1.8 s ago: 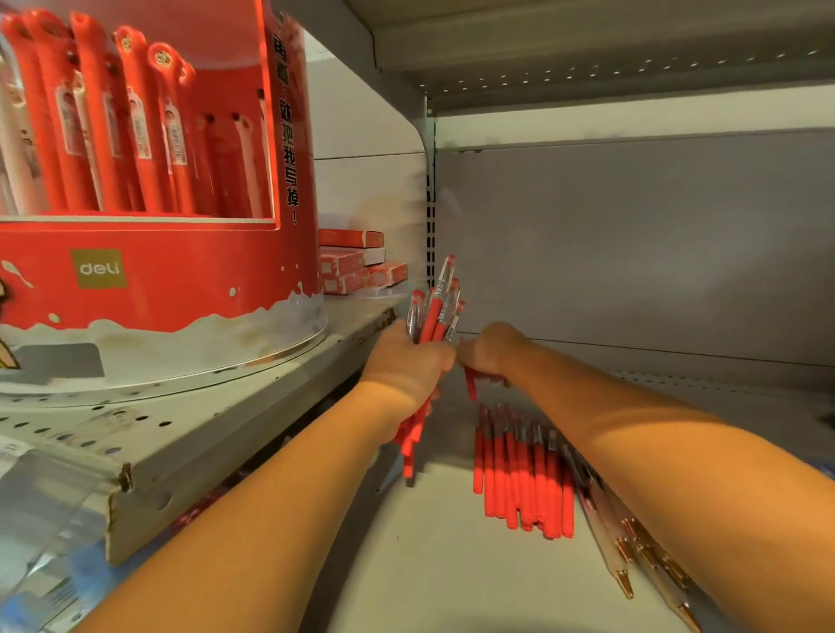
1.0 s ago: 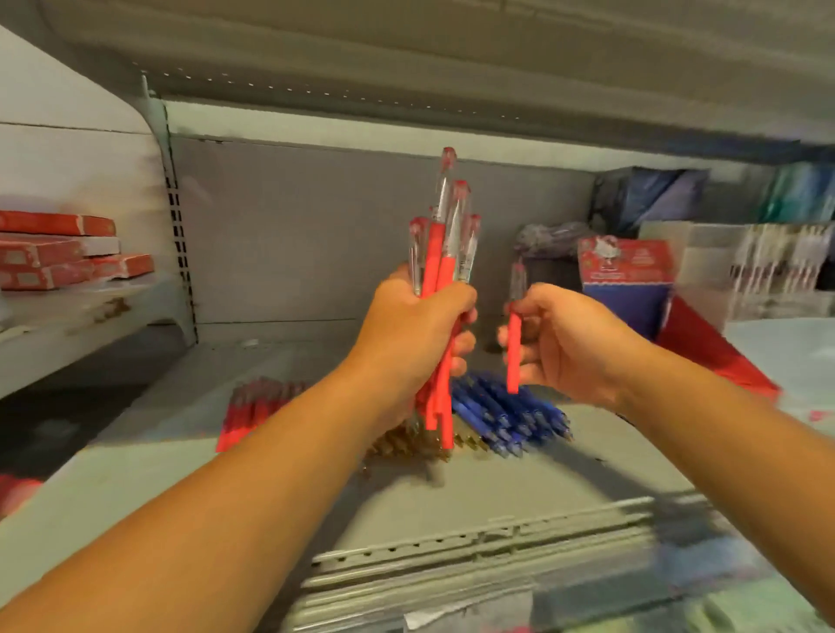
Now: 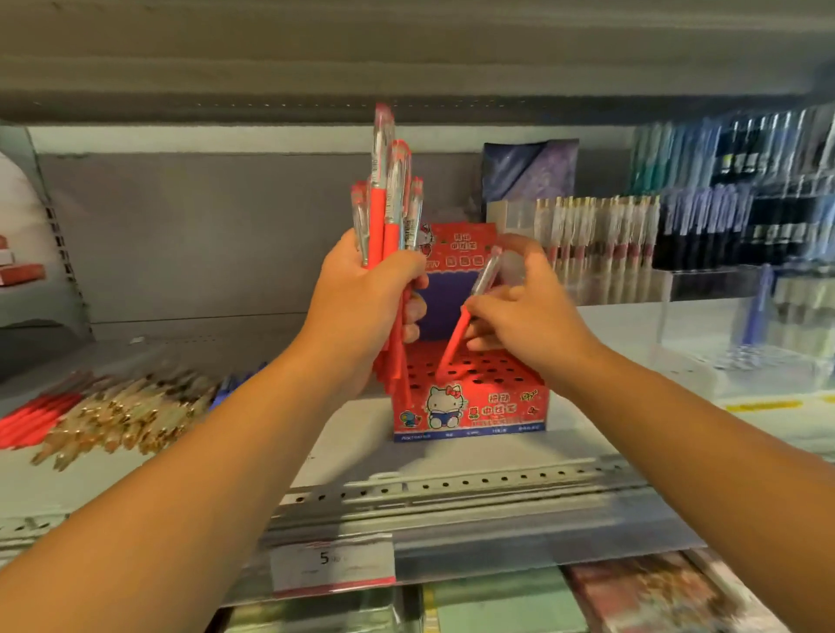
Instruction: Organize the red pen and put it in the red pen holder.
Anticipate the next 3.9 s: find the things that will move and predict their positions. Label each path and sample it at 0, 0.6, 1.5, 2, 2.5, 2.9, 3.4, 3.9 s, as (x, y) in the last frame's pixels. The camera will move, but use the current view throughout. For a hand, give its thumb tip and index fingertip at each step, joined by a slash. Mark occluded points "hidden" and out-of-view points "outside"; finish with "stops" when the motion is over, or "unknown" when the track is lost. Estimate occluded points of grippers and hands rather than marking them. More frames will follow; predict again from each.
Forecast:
bunch of red pens: (389, 255) (354, 262) (371, 276) (373, 289) (358, 274) (372, 278) (371, 286) (368, 288)
red pen with clear cap: (468, 311) (407, 287) (404, 315) (399, 315) stops
red pen with clear cap: hidden hidden hidden (389, 288) (426, 291) (416, 306) stops
red pen with clear cap: hidden hidden hidden hidden hidden hidden (389, 284) (406, 287)
left hand: (420, 267)/(408, 254) (373, 264)/(363, 255) (392, 265)/(386, 264) (402, 275)/(397, 288) (381, 264)/(373, 269) (396, 271)/(387, 275) (404, 279)/(392, 285) (402, 271)/(397, 292)
right hand: (467, 305)/(484, 242) (413, 282)/(409, 235) (412, 306)/(399, 282) (402, 254)/(393, 255) (429, 258)/(445, 237) (416, 284)/(419, 266) (417, 260)/(411, 247) (421, 248)/(431, 235)

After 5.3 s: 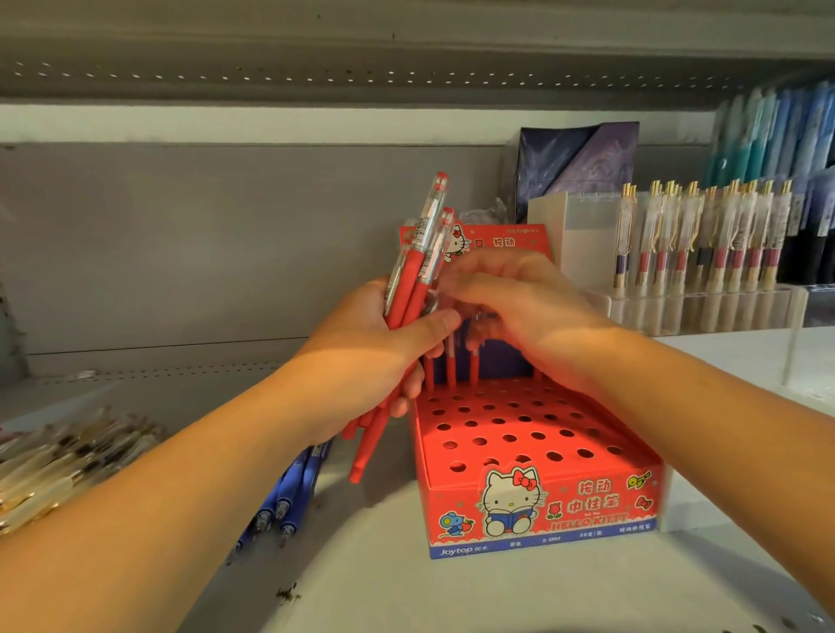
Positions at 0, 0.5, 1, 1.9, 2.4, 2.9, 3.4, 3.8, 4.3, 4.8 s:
bunch of red pens: (401, 324) (392, 318) (380, 316) (392, 329) (404, 333) (398, 343) (377, 340) (380, 342) (382, 342) (398, 324)
red pen with clear cap: hidden (432, 325) (498, 317) (494, 343) (489, 354) stops
red pen with clear cap: hidden hidden hidden hidden (427, 301) (476, 266) (509, 296) (517, 315) (517, 337) (512, 350)
left hand: (452, 307)/(436, 325) (434, 294)/(429, 313) (418, 291)/(411, 304) (437, 302)/(428, 318) (455, 316)/(446, 331) (452, 320)/(442, 334) (416, 311)/(412, 319) (421, 313)/(415, 324) (423, 312)/(415, 323) (438, 287)/(438, 291)
right hand: (436, 287)/(434, 293) (469, 256)/(453, 242) (498, 254)/(494, 239) (491, 293)/(490, 295) (441, 279)/(436, 266) (520, 223)/(520, 189) (530, 250)/(509, 204) (525, 267)/(502, 237) (532, 287)/(514, 274) (447, 288)/(434, 285)

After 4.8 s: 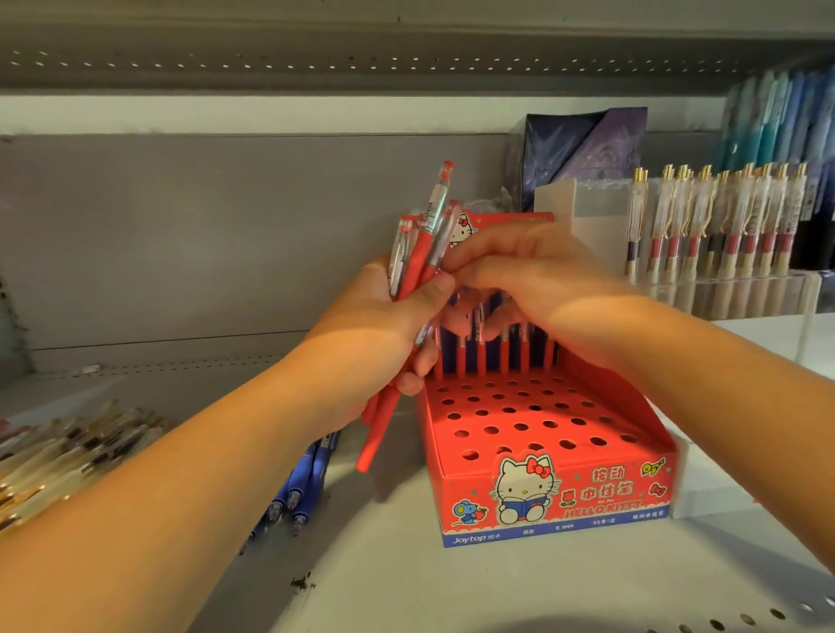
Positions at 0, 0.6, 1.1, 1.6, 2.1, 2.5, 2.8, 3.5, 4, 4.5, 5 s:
bunch of red pens: (407, 313) (381, 286) (366, 273) (371, 274) (374, 273) (387, 279) (405, 296) (381, 288) (384, 290) (391, 293) (407, 295)
red pen with clear cap: hidden (427, 327) (468, 287) (467, 321) (442, 341) (439, 348) stops
red pen with clear cap: hidden hidden hidden hidden hidden (420, 274) (439, 303) (493, 289) (473, 316) (460, 338) (465, 343)
left hand: (447, 275)/(447, 280) (413, 259)/(419, 269) (383, 247)/(390, 256) (395, 254)/(405, 269) (398, 255)/(408, 268) (414, 265)/(422, 281) (440, 280)/(449, 301) (405, 271)/(416, 293) (415, 270)/(429, 283) (423, 275)/(425, 290) (435, 276)/(449, 290)
right hand: (456, 276)/(443, 274) (452, 264)/(455, 234) (497, 234)/(521, 212) (475, 266)/(491, 243) (446, 304)/(447, 281) (462, 309)/(428, 289) (460, 242)/(452, 251) (505, 245)/(494, 196) (478, 274)/(458, 228) (468, 305)/(436, 273) (480, 310)/(440, 290)

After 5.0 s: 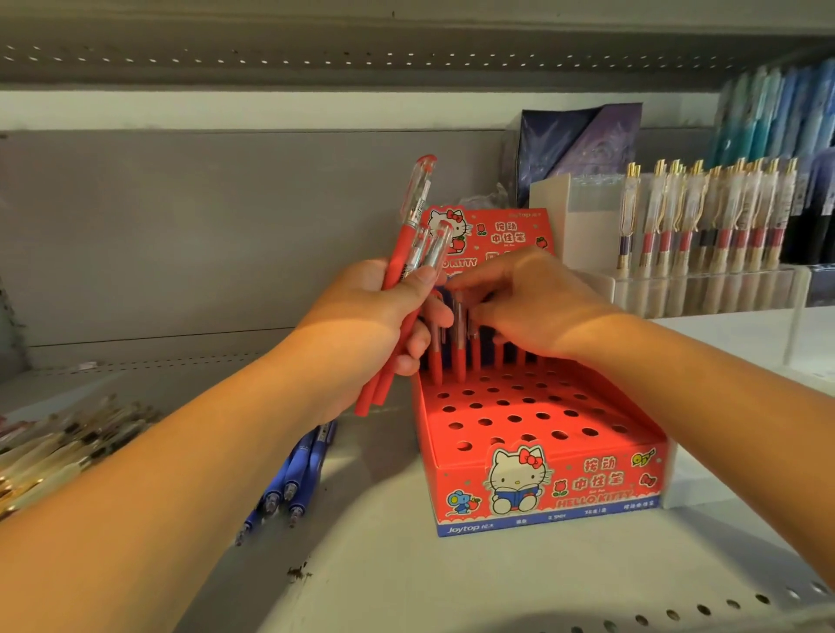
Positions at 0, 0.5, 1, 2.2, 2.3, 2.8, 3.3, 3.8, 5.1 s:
bunch of red pens: (402, 290) (405, 290) (396, 268) (423, 288) (429, 288) hidden hidden hidden hidden
red pen with clear cap: hidden (432, 305) (490, 293) (482, 335) stops
red pen with clear cap: hidden hidden hidden (435, 274) (438, 275) (504, 298) (503, 308) (503, 333) (504, 331)
red pen with clear cap: hidden hidden hidden hidden hidden (401, 214) (439, 254) (450, 262) (527, 304)
left hand: (430, 271)/(444, 284) (434, 270)/(450, 290) (417, 246)/(432, 277) (448, 275)/(468, 286) (454, 281)/(472, 292) (410, 234)/(425, 270) (433, 280)/(447, 275) (451, 290)/(453, 275) (421, 371)/(438, 325)
right hand: (475, 305)/(435, 285) (461, 245)/(445, 238) (504, 236)/(486, 213) (452, 250)/(444, 234) (449, 257)/(445, 232) (502, 236)/(493, 214) (504, 255)/(489, 234) (500, 303)/(493, 292) (517, 242)/(513, 225)

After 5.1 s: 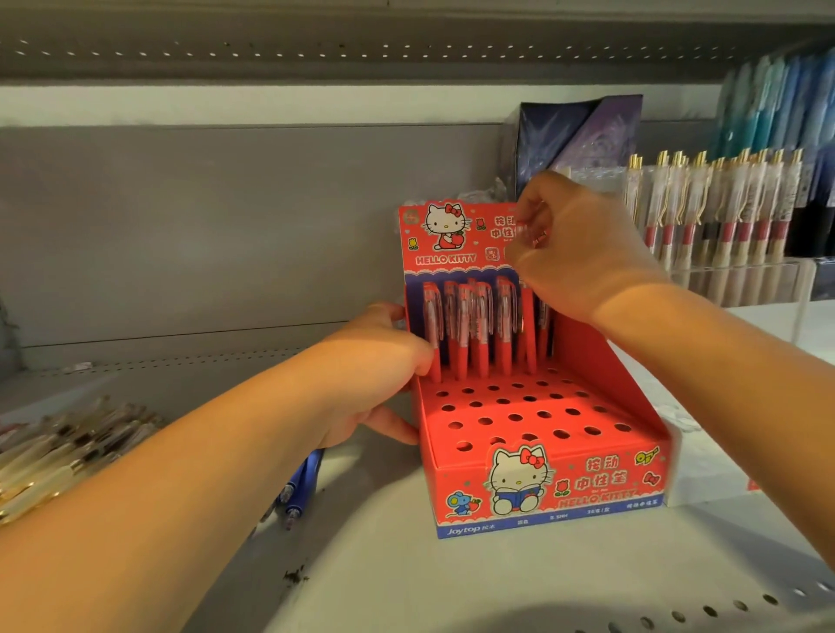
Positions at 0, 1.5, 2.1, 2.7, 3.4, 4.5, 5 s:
red pen with clear cap: (527, 300) hidden hidden hidden hidden hidden (530, 324)
left hand: (420, 369)/(437, 323) (221, 341)/(230, 311) outside outside outside outside outside
right hand: (516, 236)/(512, 220) (365, 312)/(344, 272) outside outside outside outside outside

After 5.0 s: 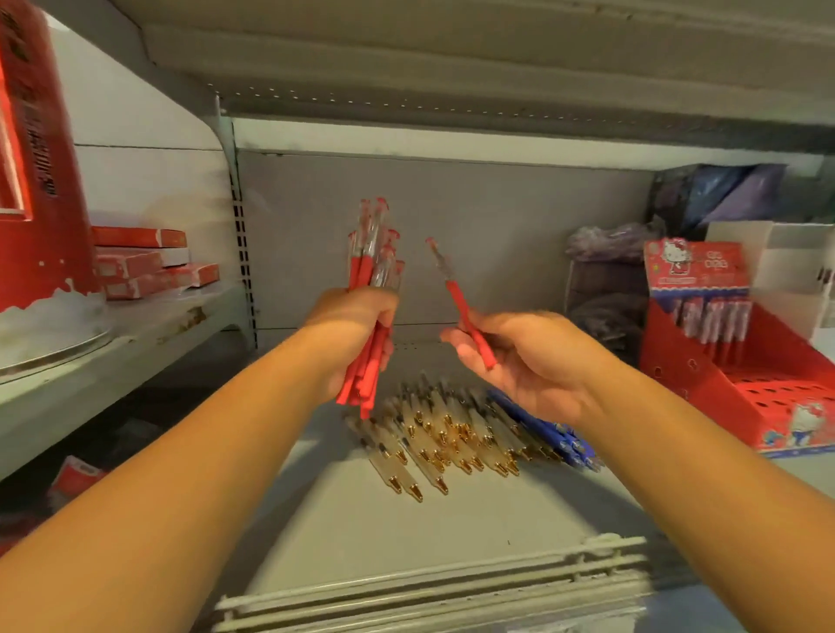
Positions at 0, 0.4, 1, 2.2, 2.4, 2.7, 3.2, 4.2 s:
bunch of red pens: (369, 311) (764, 355) outside outside outside (805, 278) (796, 283) (784, 292)
red pen with clear cap: (461, 303) outside outside outside (799, 297) (782, 311) (768, 325) outside
left hand: (386, 326)/(390, 328) (786, 389)/(796, 371) outside outside/(832, 280) (797, 285)/(790, 281) (754, 301)/(776, 304) (760, 309)/(759, 309) (756, 312)/(764, 312)
right hand: (464, 322)/(452, 328) outside/(821, 346) outside (810, 285)/(831, 229) (774, 280)/(770, 235) (768, 292)/(752, 251) (774, 291)/(751, 282) (763, 274)/(753, 279)

